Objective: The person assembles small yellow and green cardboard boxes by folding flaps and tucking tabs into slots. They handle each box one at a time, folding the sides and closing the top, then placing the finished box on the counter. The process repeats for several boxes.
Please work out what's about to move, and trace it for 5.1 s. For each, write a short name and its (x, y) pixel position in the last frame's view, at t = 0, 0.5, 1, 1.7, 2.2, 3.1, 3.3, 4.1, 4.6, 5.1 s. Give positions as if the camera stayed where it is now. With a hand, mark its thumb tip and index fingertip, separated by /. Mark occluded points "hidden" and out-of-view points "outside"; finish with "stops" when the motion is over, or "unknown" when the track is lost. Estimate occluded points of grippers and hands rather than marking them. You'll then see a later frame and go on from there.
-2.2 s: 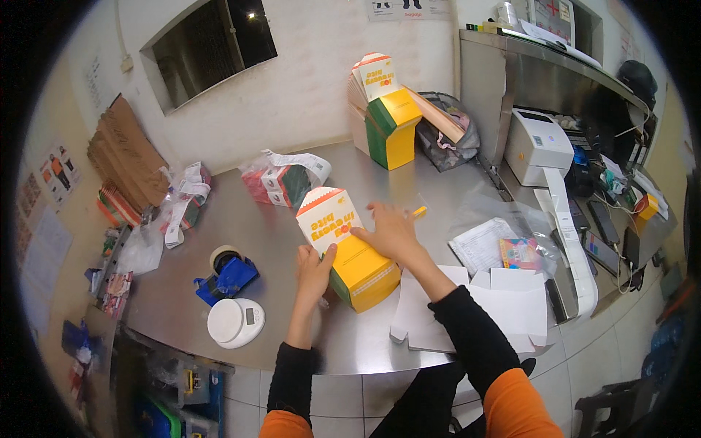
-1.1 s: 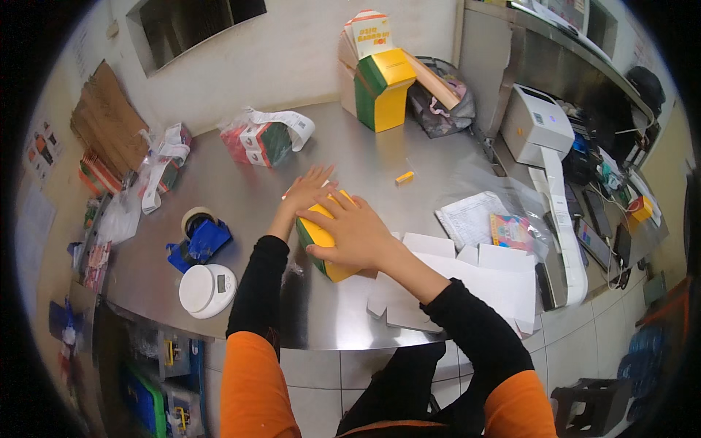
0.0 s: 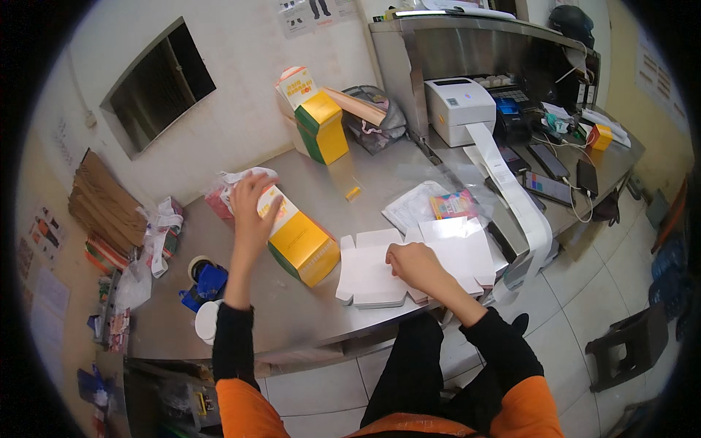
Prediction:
yellow and green cardboard box: (416, 265) (417, 262) (419, 249) (490, 348) (471, 363) (482, 353) (457, 357) (477, 354) (475, 376) (459, 377)
left hand: (281, 201)/(276, 182) (333, 289)/(331, 282) (378, 291)/(375, 286) (509, 381)/(505, 378) (474, 360)/(475, 361) (478, 360)/(468, 331) (478, 362)/(477, 350) (480, 373)/(488, 365) (464, 405)/(480, 399) (456, 402)/(462, 397)
right hand: (385, 269)/(384, 264) (375, 285)/(377, 283) (413, 294)/(409, 291) (516, 381)/(520, 381) (484, 367)/(484, 364) (523, 352)/(511, 340) (498, 356)/(499, 346) (496, 371)/(491, 367) (475, 404)/(463, 402) (469, 400)/(461, 393)

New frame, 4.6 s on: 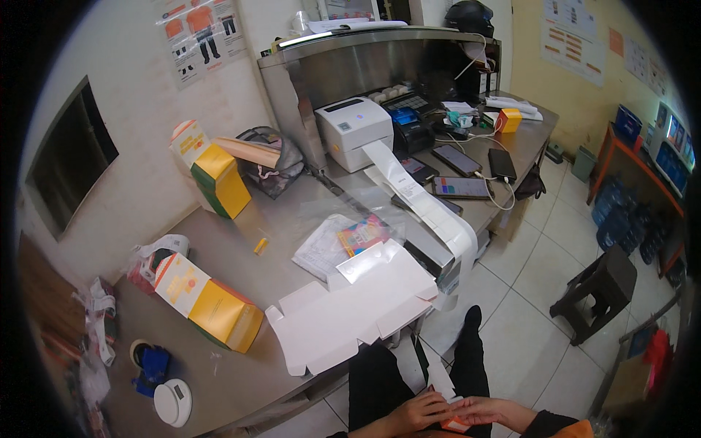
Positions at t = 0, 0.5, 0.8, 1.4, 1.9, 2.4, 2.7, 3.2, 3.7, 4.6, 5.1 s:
yellow and green cardboard box: (440, 389) (425, 394) (421, 352) (455, 377) (436, 377) (441, 388) (440, 401) (442, 410) (422, 397) (438, 387) (450, 395)
left hand: (441, 419)/(454, 410) (432, 417)/(437, 411) (384, 355)/(398, 349) (396, 354)/(387, 346) (438, 375)/(435, 372) (420, 397)/(437, 389) (422, 407)/(435, 402) (425, 421)/(439, 416) (429, 401)/(429, 389) (438, 401)/(441, 391) (417, 401)/(426, 374)
right hand: (454, 412)/(441, 413) (446, 411)/(435, 406) (465, 374)/(467, 344) (484, 379)/(484, 370) (460, 389)/(459, 385) (451, 399)/(449, 395) (443, 411)/(442, 405) (444, 422)/(443, 411) (449, 385)/(452, 384) (452, 398)/(446, 390) (467, 376)/(463, 372)

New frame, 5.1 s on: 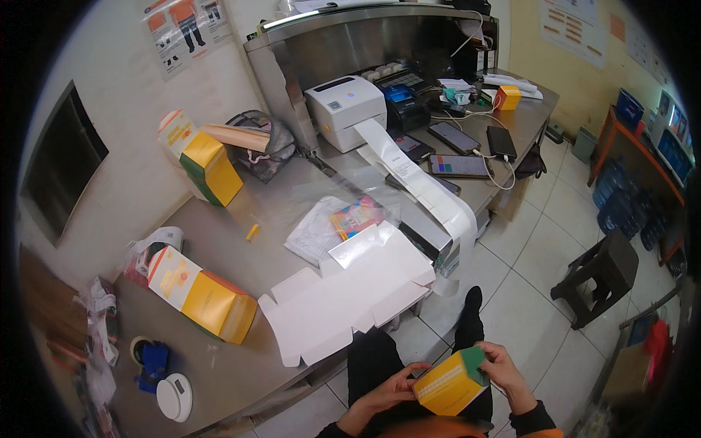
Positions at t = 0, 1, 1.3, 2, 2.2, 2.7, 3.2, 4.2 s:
yellow and green cardboard box: (449, 383) (446, 373) (441, 391) (431, 396) (434, 395) (439, 391) (444, 390) (458, 362)
left hand: (415, 389)/(425, 361) (432, 382)/(431, 375) (420, 390)/(419, 383) (426, 394)/(425, 387) (431, 393)/(432, 387) (434, 391)/(435, 385) (435, 392)/(439, 385) (434, 388)/(429, 358)
right hand: (466, 364)/(462, 360) (442, 380)/(443, 370) (442, 386)/(442, 375) (439, 389)/(438, 386) (436, 387)/(432, 385) (438, 386)/(434, 386) (440, 388)/(435, 386) (469, 348)/(469, 336)

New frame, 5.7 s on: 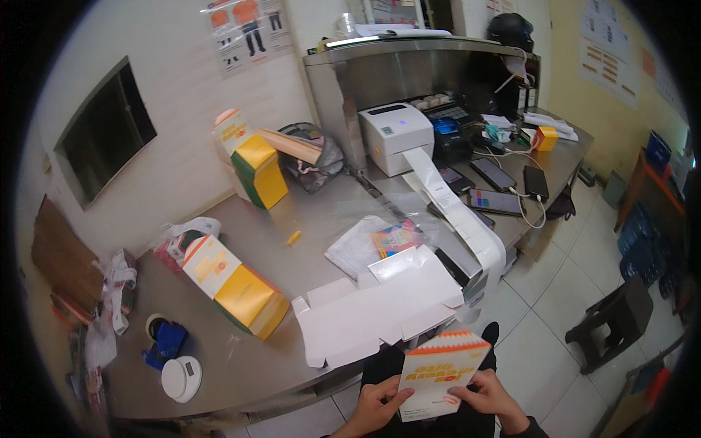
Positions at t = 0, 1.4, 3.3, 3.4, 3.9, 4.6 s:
yellow and green cardboard box: (441, 378) (241, 289) stops
yellow and green cardboard box: (378, 308) (378, 308) (427, 332) (445, 344) (464, 391) (453, 401)
left hand: (412, 393)/(411, 378) (235, 286)/(219, 284) (393, 374)/(385, 362) (418, 384)/(409, 377) (458, 401)/(457, 404) (445, 396)/(443, 402)
right hand: (452, 386)/(448, 377) (231, 267)/(238, 264) (432, 375)/(440, 377) (452, 393)/(466, 395) (465, 407)/(467, 406) (453, 407)/(457, 405)

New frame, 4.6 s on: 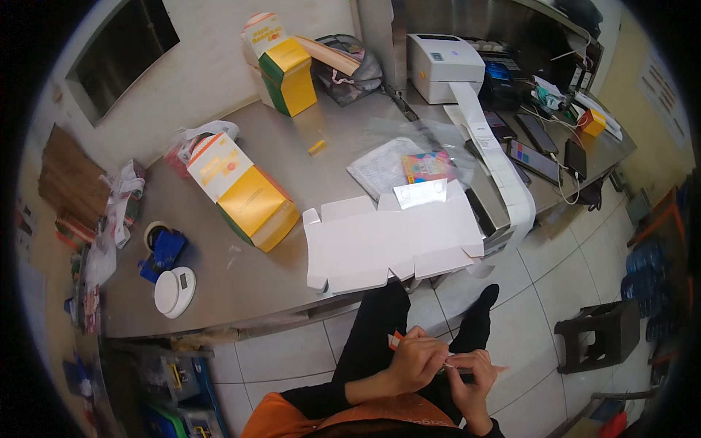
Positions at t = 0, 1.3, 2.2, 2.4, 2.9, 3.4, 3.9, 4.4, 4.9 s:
yellow and green cardboard box: (444, 357) (403, 349) (402, 340) (415, 333) (419, 331) (445, 348) (430, 348) (421, 330) (430, 315)
left hand: (444, 352)/(439, 357) (436, 364)/(440, 330) (436, 356)/(441, 353) (440, 363)/(445, 360) (442, 359)/(452, 353) (444, 384)/(452, 381) (446, 380)/(452, 379) (445, 382)/(451, 381) (412, 293)/(422, 298)
right hand: (447, 365)/(452, 365) (431, 353)/(419, 347) (452, 344)/(454, 342) (457, 351)/(459, 345) (455, 353)/(450, 347) (441, 383)/(429, 380) (447, 372)/(440, 369) (443, 367)/(434, 364) (491, 339)/(492, 312)

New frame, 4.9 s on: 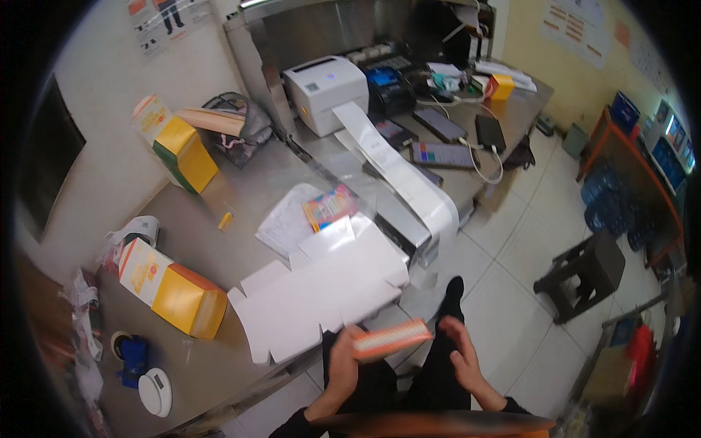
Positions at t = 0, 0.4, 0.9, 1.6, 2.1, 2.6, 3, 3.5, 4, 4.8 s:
yellow and green cardboard box: (391, 341) (407, 356) (444, 391) (401, 371) (411, 380) (396, 367) (402, 369) (413, 392) (412, 378) (418, 357)
left hand: (352, 337)/(366, 337) (324, 338)/(355, 315) (458, 384)/(458, 370) (398, 385)/(413, 375) (411, 400)/(412, 393) (424, 388)/(430, 380) (419, 399)/(431, 391) (411, 392)/(411, 387) (414, 385)/(421, 373) (373, 346)/(387, 338)
right hand: (453, 351)/(446, 322) (456, 361)/(455, 340) (484, 387)/(483, 383) (430, 391)/(432, 387) (449, 382)/(452, 375) (432, 372)/(428, 371) (429, 379)/(422, 373) (425, 379)/(421, 375) (429, 378)/(421, 376) (444, 358)/(449, 342)

